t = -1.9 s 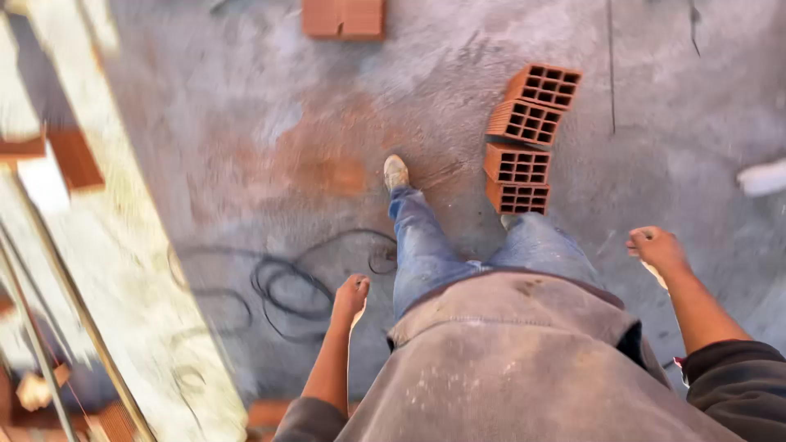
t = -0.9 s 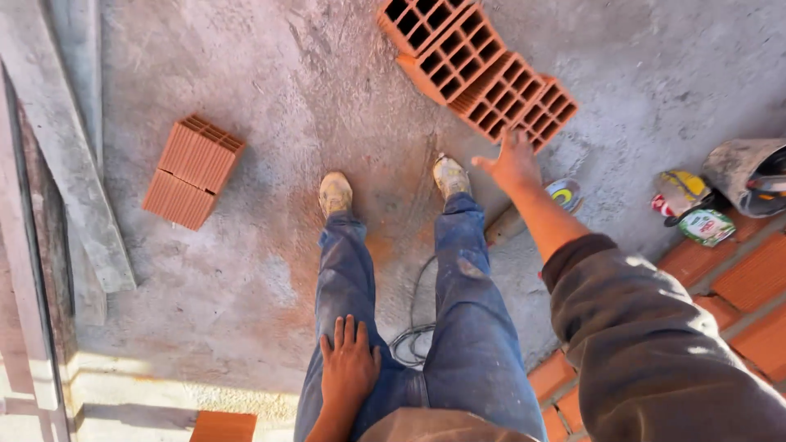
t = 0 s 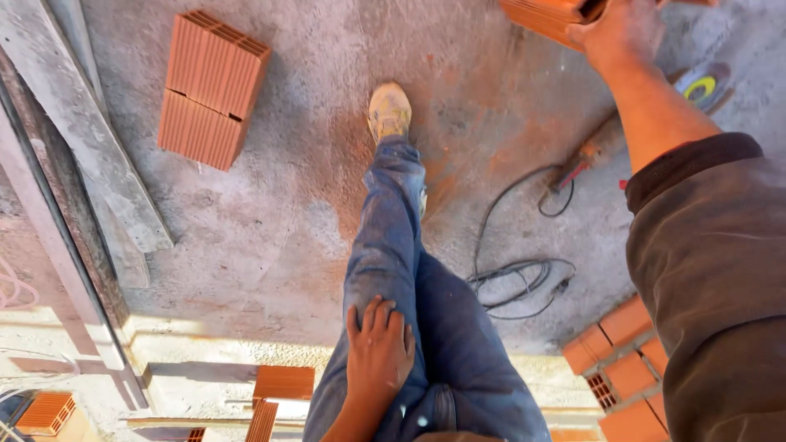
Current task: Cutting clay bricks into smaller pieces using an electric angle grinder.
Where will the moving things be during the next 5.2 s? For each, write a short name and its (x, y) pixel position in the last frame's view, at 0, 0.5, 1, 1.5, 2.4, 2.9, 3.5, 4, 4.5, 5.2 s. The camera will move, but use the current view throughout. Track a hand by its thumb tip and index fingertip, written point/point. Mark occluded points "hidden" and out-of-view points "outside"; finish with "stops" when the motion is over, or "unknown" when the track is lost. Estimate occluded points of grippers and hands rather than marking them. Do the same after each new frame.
hollow clay brick: (565, 17) (415, 115) (434, 154) (432, 139) (442, 147) (440, 140) (440, 140) (440, 140) (440, 140) (426, 159)
corded angle grinder with yellow-centered disc: (614, 138) (614, 138) (614, 138) (614, 138) (614, 138) (614, 138) (570, 179) (627, 199) (599, 136) (599, 136)
left hand: (410, 332)/(400, 321) (338, 342)/(330, 330) (340, 229)/(334, 230) (375, 145)/(370, 131) (370, 320)/(370, 308) unknown
right hand: (573, 33)/outside (428, 171)/(453, 130) (455, 205)/(468, 181) (460, 193)/(472, 172) (475, 159)/(477, 152) (508, 181)/(517, 183) (542, 180)/(543, 185) (546, 196)/(546, 189) (516, 199)/(530, 192) (460, 185)/(462, 173)

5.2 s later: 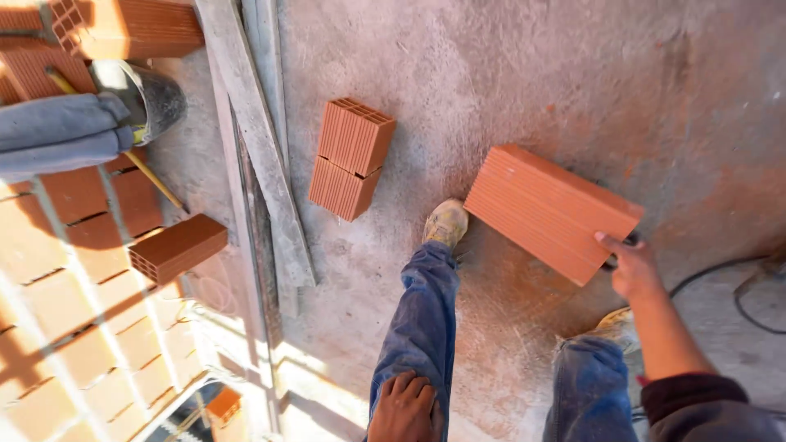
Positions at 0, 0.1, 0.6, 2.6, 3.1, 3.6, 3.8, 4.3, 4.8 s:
hollow clay brick: (553, 214) (543, 205) (438, 84) (274, 74) stops
hollow clay brick: hidden hidden hidden hidden (566, 161) (604, 167) (610, 175) stops
left hand: (434, 408)/(429, 392) (422, 405)/(417, 390) (354, 377)/(352, 371) (357, 359)/(358, 349) (379, 376)/(379, 364) (378, 381)/(380, 371) (383, 369)/(382, 361) (543, 328)/(540, 315) outside/(770, 264)
right hand: (599, 247)/(603, 233) (575, 221)/(591, 208) (405, 131)/(403, 87) unknown

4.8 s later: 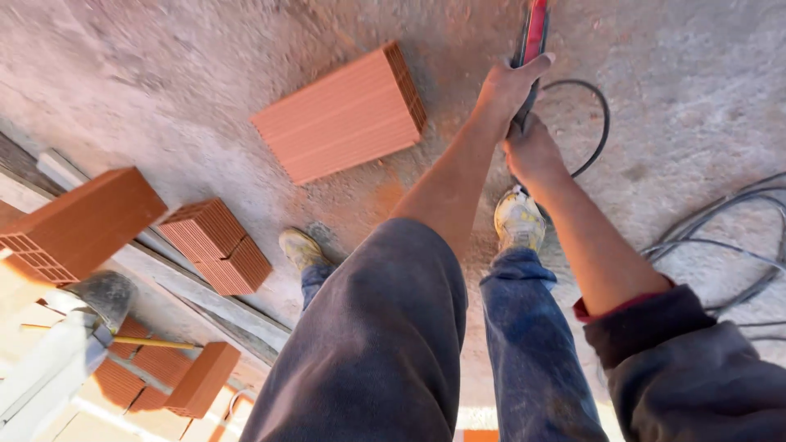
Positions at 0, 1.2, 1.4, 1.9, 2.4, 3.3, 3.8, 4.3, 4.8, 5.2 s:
corded angle grinder with yellow-centered disc: (532, 43) (257, 345) outside outside outside outside outside outside outside outside
left hand: (550, 55)/(537, 74) (416, 435)/(419, 410) (400, 437)/(400, 388) (402, 400)/(408, 374) (400, 385)/(404, 377) (389, 383)/(392, 375) (383, 375)/(388, 366) (381, 365)/(386, 358) (380, 368)/(386, 362) (380, 353)/(383, 340)
right hand: (499, 126)/(503, 134) (495, 214)/(496, 216) (357, 280)/(360, 280) (295, 227)/(297, 229) (328, 203)/(331, 203) (340, 192)/(344, 191) (341, 184)/(346, 182) (334, 173)/(340, 170) (327, 168)/(335, 164) (293, 138)/(299, 134)

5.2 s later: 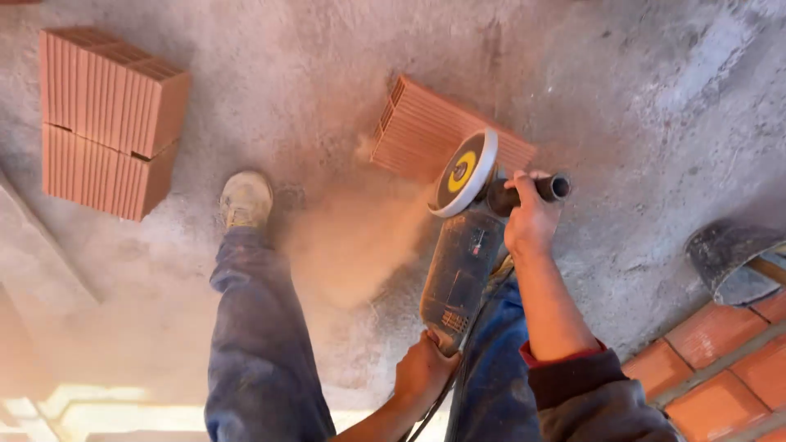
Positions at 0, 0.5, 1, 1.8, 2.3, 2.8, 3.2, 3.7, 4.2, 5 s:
hollow clay brick: (448, 131) (448, 131) (448, 131) (448, 131) (448, 131) (448, 131) (448, 131) (448, 131) (444, 157) (440, 207)
corded angle grinder with yellow-centered disc: (464, 255) (449, 274) (465, 257) (491, 230) (496, 226) (481, 257) (448, 310) (554, 311) (592, 309) (570, 318)
left hand: (461, 364)/(436, 351) (459, 370)/(433, 364) (469, 355)/(447, 350) (495, 337)/(480, 339) (500, 327)/(480, 326) (492, 354)/(477, 349) (458, 404)/(437, 393) (487, 382)/(460, 359) (451, 150)/(463, 113) (423, 233)/(458, 185)
right hand: (516, 181)/(529, 185) (480, 195)/(490, 199) (504, 177)/(516, 181) (522, 142)/(529, 148) (528, 130)/(530, 140) (498, 164)/(500, 168) (465, 238)/(469, 241) (647, 308)/(657, 317) (667, 313)/(672, 325) (645, 319)/(652, 328)

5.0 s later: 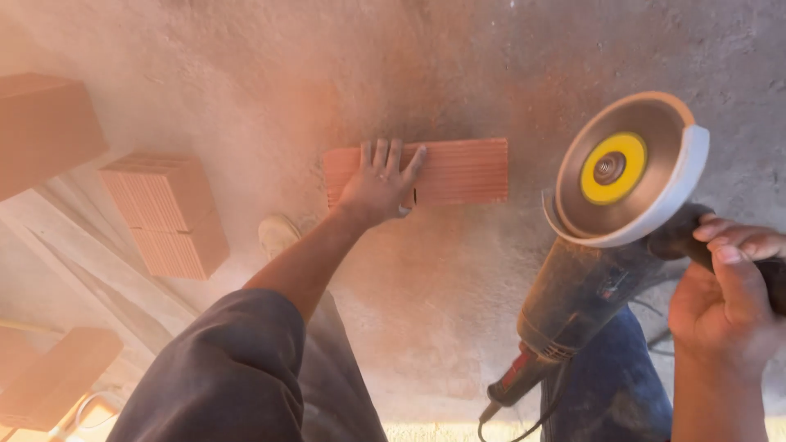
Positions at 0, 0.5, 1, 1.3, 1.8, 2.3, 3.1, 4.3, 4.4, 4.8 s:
hollow clay brick: (416, 173) (378, 120) stops
corded angle grinder with yellow-centered disc: (587, 273) (528, 296) (427, 289) (401, 284) (397, 285) (395, 274) (390, 248) (391, 298) (401, 304) (531, 305)
left hand: (403, 208)/(418, 142) (386, 196)/(372, 152) (462, 397)/(447, 366) (439, 393)/(423, 360) (430, 394)/(423, 383) (428, 386)/(418, 371) (423, 371)/(415, 356) unknown
right hand: (723, 249)/(739, 261) (607, 261)/(628, 271) (436, 235)/(449, 234) (411, 219)/(420, 215) (403, 211)/(414, 206) (404, 190)/(415, 187) (399, 156)/(409, 155) (414, 222)/(424, 225) (440, 239)/(451, 242) (622, 256)/(644, 266)

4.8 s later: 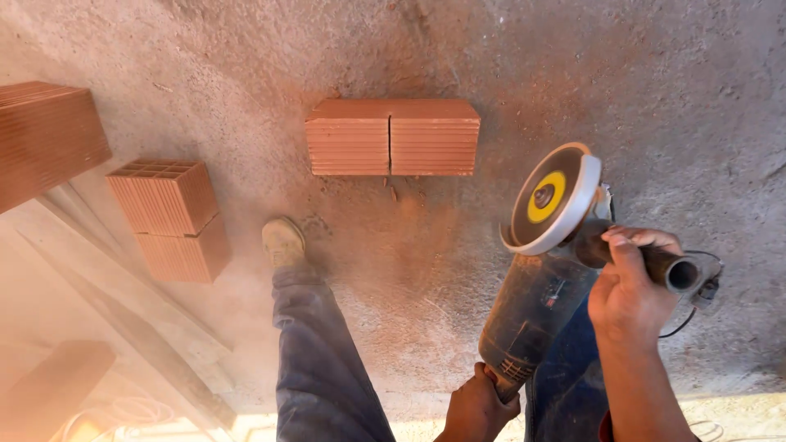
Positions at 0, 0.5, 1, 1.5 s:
hollow clay brick: (392, 138) (392, 138) (403, 175) (407, 186)
corded angle grinder with yellow-centered disc: (538, 289) (599, 240) (592, 240) (522, 265)
left hand: (518, 395)/(487, 371) (438, 222)/(411, 173) (409, 216)/(408, 171) (435, 274)/(413, 250)
right hand: (615, 238)/(634, 244) (692, 208)/(716, 214) (674, 211)/(696, 220) (587, 223)/(602, 228)

